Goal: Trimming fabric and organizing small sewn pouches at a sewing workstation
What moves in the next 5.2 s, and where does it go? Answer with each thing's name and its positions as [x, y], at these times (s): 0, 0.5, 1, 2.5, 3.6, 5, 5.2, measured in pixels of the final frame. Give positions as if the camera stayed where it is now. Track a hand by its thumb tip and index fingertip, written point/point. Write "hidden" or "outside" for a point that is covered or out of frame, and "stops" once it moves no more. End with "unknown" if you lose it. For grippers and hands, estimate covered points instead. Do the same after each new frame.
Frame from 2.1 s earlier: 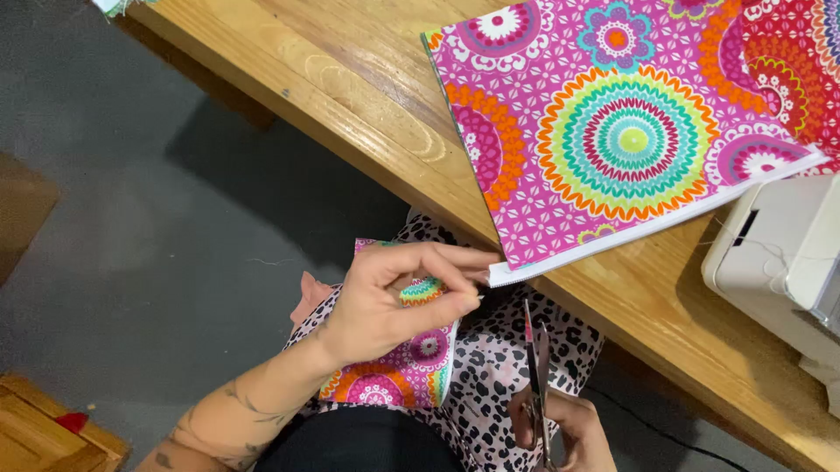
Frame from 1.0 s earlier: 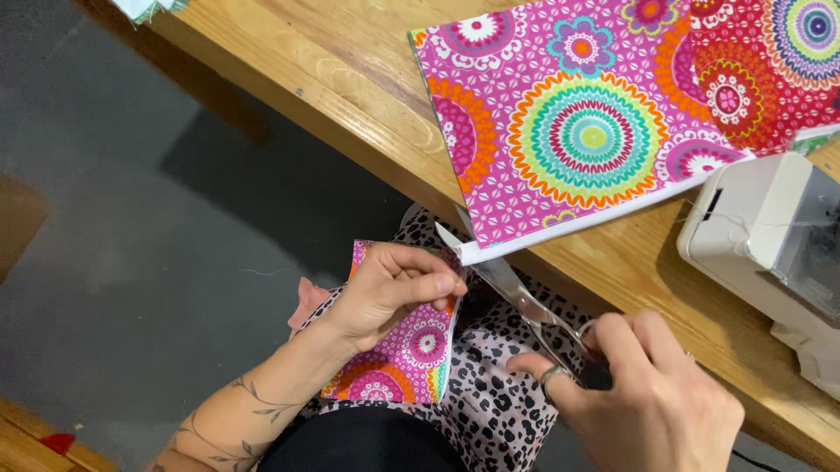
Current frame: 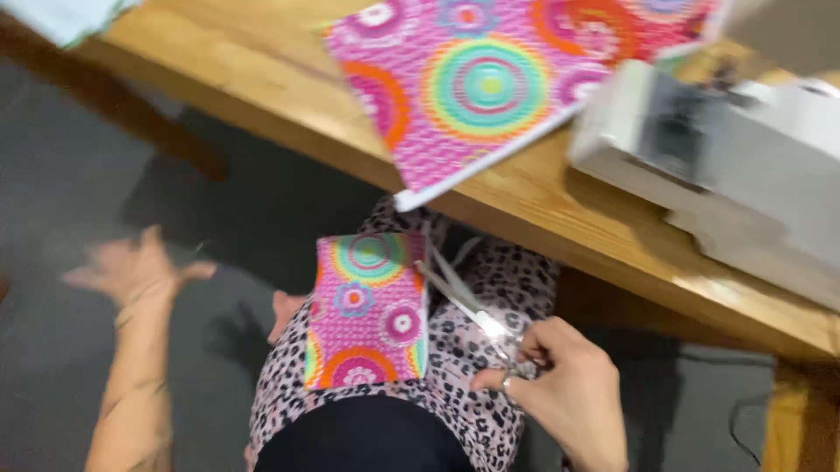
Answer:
metal scissors: [483, 319] [555, 367] [565, 374] [562, 358] [562, 356] [457, 308] [447, 302]
pink mandala fabric pouch panel: [466, 92] [466, 92] [422, 87] [436, 108] [444, 110] [278, 326] [268, 329]
left hand: [219, 265]/[155, 234] [407, 248]/[376, 137] [367, 154]/[387, 153] [411, 209]/[489, 165] [440, 207]/[487, 160] [229, 356]/[270, 349] [229, 361]/[265, 356]
right hand: [466, 381]/[536, 366] [516, 402]/[591, 447] [530, 410]/[589, 450] [528, 387]/[583, 426] [527, 386]/[583, 424] [477, 378]/[480, 352] [455, 362]/[487, 326]

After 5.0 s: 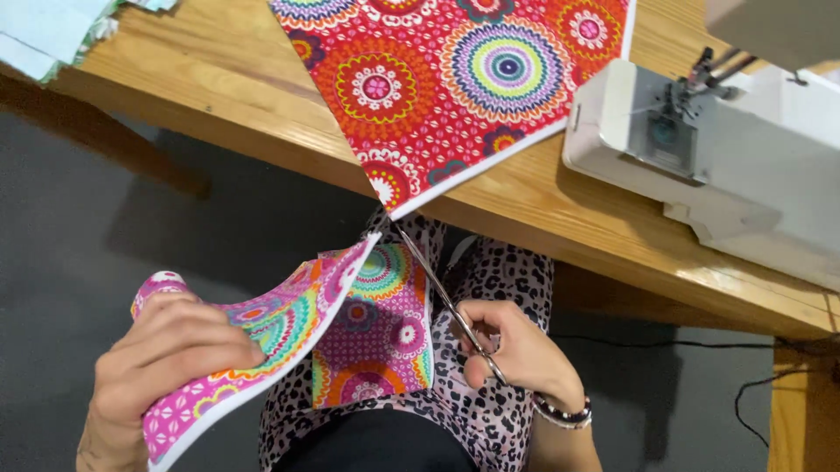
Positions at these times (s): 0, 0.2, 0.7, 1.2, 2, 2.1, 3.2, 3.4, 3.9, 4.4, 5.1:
metal scissors: [450, 307] [439, 301] [459, 294] [508, 315] [530, 325] [536, 330] [414, 302] [422, 320] [396, 302] [377, 272] [378, 279]
pink mandala fabric pouch panel: [262, 338] [253, 343] [317, 335] [330, 278] [355, 409] stops
red mandala fabric pouch panel: [453, 79] [453, 79] [453, 79] [453, 79] [453, 79] [453, 79] [337, 279] [350, 297] [338, 352] [363, 305] [367, 301]
left hand: [213, 374]/[258, 363] [213, 379]/[253, 371] [327, 333]/[329, 296] [367, 306]/[387, 281] [470, 276]/[472, 253] [448, 216]/[452, 163] [296, 404]/[310, 380] [366, 449]/[400, 363] [343, 270]/[337, 247] [354, 265]/[349, 271] [340, 270]/[343, 257]
right hand: [474, 377]/[477, 350] [452, 362]/[481, 322] [459, 363]/[503, 324] [493, 381]/[542, 363] [544, 401]/[528, 369] [556, 407]/[522, 368] [444, 363]/[429, 336] [430, 354]/[373, 310] [420, 357]/[374, 322] [429, 339]/[366, 317] [406, 349]/[420, 326]

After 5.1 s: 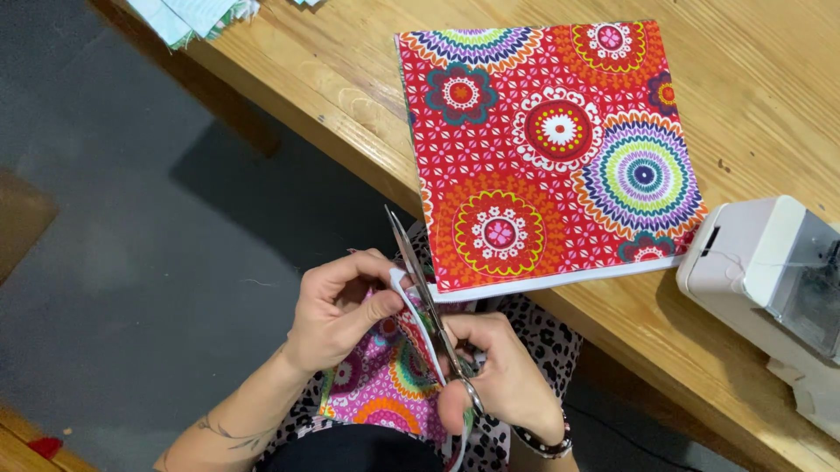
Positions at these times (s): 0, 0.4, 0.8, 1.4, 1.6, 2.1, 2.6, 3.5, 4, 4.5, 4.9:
metal scissors: [433, 315] [522, 330] [610, 375] [600, 388] [592, 389] [584, 397] [585, 410] [615, 176] [602, 193] [602, 193] [605, 175]
red mandala fabric pouch panel: [420, 341] [299, 347] [380, 312] [406, 344] [403, 367] stops
red mandala fabric pouch panel: [549, 157] [549, 157] [549, 157] [549, 157] [549, 157] [498, 214] [591, 164] [571, 166] [563, 168] [569, 167] [577, 163]
left hand: [398, 298]/[403, 282] [342, 318]/[351, 302] [461, 264]/[477, 259] [481, 257]/[461, 262] [467, 314]/[463, 271] [353, 237]/[371, 222] [454, 128]/[451, 142] [431, 336]/[437, 332] [427, 363]/[422, 318] [453, 325]/[451, 323] [413, 344]/[409, 339]
right hand: [453, 409]/[461, 370] [547, 454]/[484, 366] outside/[550, 397] outside/[544, 405] outside/[539, 404] outside/[533, 409] outside/[532, 424] [588, 267]/[521, 237] [576, 263]/[517, 235] [564, 266]/[513, 231] [562, 234]/[517, 210]

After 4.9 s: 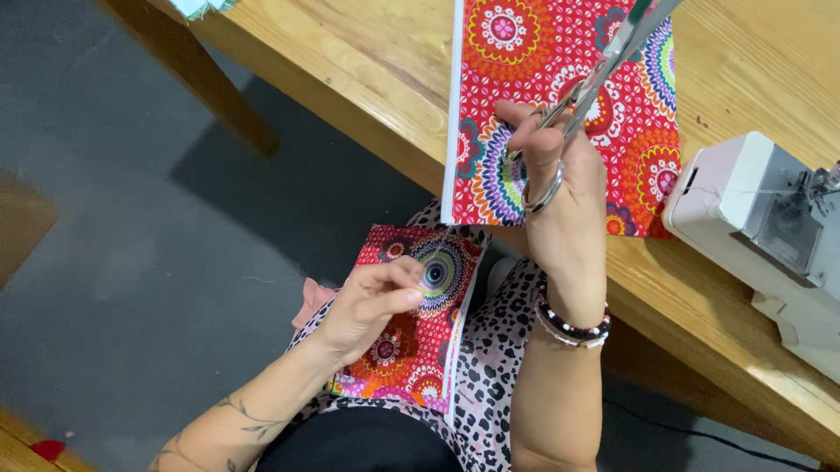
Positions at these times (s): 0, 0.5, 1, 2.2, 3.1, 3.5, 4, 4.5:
metal scissors: [584, 94] [703, 137] [528, 310] [422, 248] [583, 350] outside outside outside
pink mandala fabric pouch panel: [357, 388] [357, 388] [357, 388] [357, 388] [357, 388] [377, 378] [434, 368] [467, 343]
red mandala fabric pouch panel: [404, 321] [404, 321] [404, 321] [404, 321] [428, 306] [425, 315] [477, 296] [461, 295]
left hand: [419, 300]/[415, 296] [415, 227]/[431, 185] [449, 235]/[467, 254] [319, 203]/[334, 210] [448, 268]/[448, 207] [471, 292]/[496, 224] [516, 212]/[508, 183] [476, 213]/[451, 192]
right hand: [548, 138]/[510, 148] [611, 182]/[579, 184] [559, 399]/[541, 348] [468, 349]/[445, 287] [535, 377]/[579, 390] [628, 458]/outside outside outside

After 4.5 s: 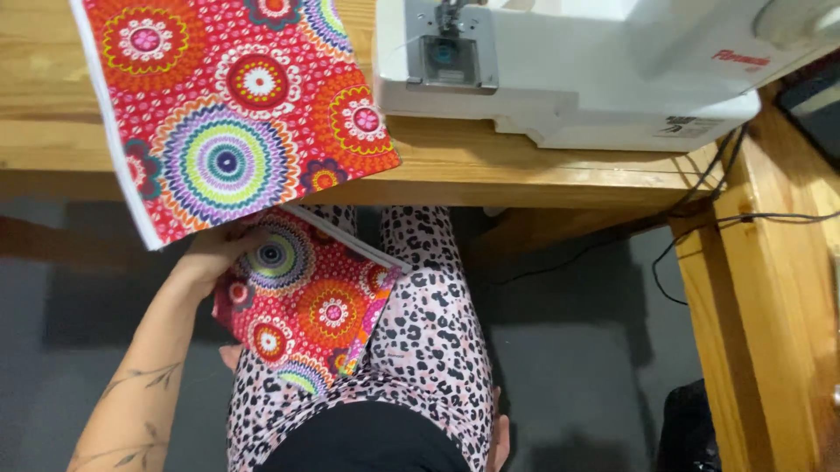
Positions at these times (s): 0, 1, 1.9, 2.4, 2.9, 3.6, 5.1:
pink mandala fabric pouch panel: [321, 338] [343, 252] hidden hidden hidden hidden [478, 333]
red mandala fabric pouch panel: [304, 299] [386, 308] [362, 326] [405, 278] [444, 271] [433, 244] [401, 432]
red mandala fabric pouch panel: [236, 105] [236, 105] [236, 105] [366, 319] [358, 342] [380, 325] [338, 422]
left hand: [283, 221]/[263, 214] [311, 298]/[316, 281] [329, 254]/[331, 238] [299, 272]/[327, 261] [377, 268]/[374, 262] [410, 268]/[410, 250] [267, 399]/[297, 409]
right hand: [692, 350]/[707, 329] [450, 307]/[445, 277] [285, 198]/[267, 167] [308, 359]/[281, 335] [425, 328]/[422, 322] [438, 265]/[469, 242] [391, 287]/[395, 285]

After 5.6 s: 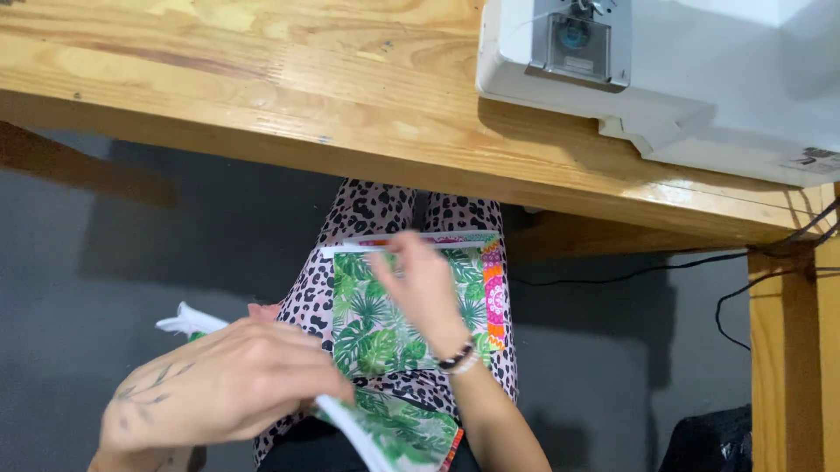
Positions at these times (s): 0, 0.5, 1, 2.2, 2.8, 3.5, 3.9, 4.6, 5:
pink mandala fabric pouch panel: [394, 315] hidden hidden [647, 308] [526, 387] hidden hidden hidden hidden
pink mandala fabric pouch panel: [492, 299] [492, 299] hidden [577, 288] outside hidden hidden hidden hidden
red mandala fabric pouch panel: [453, 446] hidden hidden hidden hidden [362, 332] [366, 313] [464, 266] [439, 283]
red mandala fabric pouch panel: [381, 426] [411, 319] [417, 307] [433, 325] [478, 385] [448, 324] [450, 322] [455, 333] [443, 332]
left hand: [328, 384]/[345, 399] [441, 255]/[438, 245] [448, 243]/[442, 221] [439, 280]/[469, 266] [434, 348]/[462, 363] [477, 251]/[481, 250] [466, 254]/[475, 257] [443, 259]/[445, 256] [328, 260]/[375, 251]
right hand: [369, 260]/[388, 255] [491, 274]/[489, 273] [498, 248]/[494, 239] [695, 330]/[697, 324] [567, 407]/[521, 364] [509, 278]/[547, 255] [525, 275]/[536, 273] [549, 286]/[554, 290] [528, 262]/[528, 265]

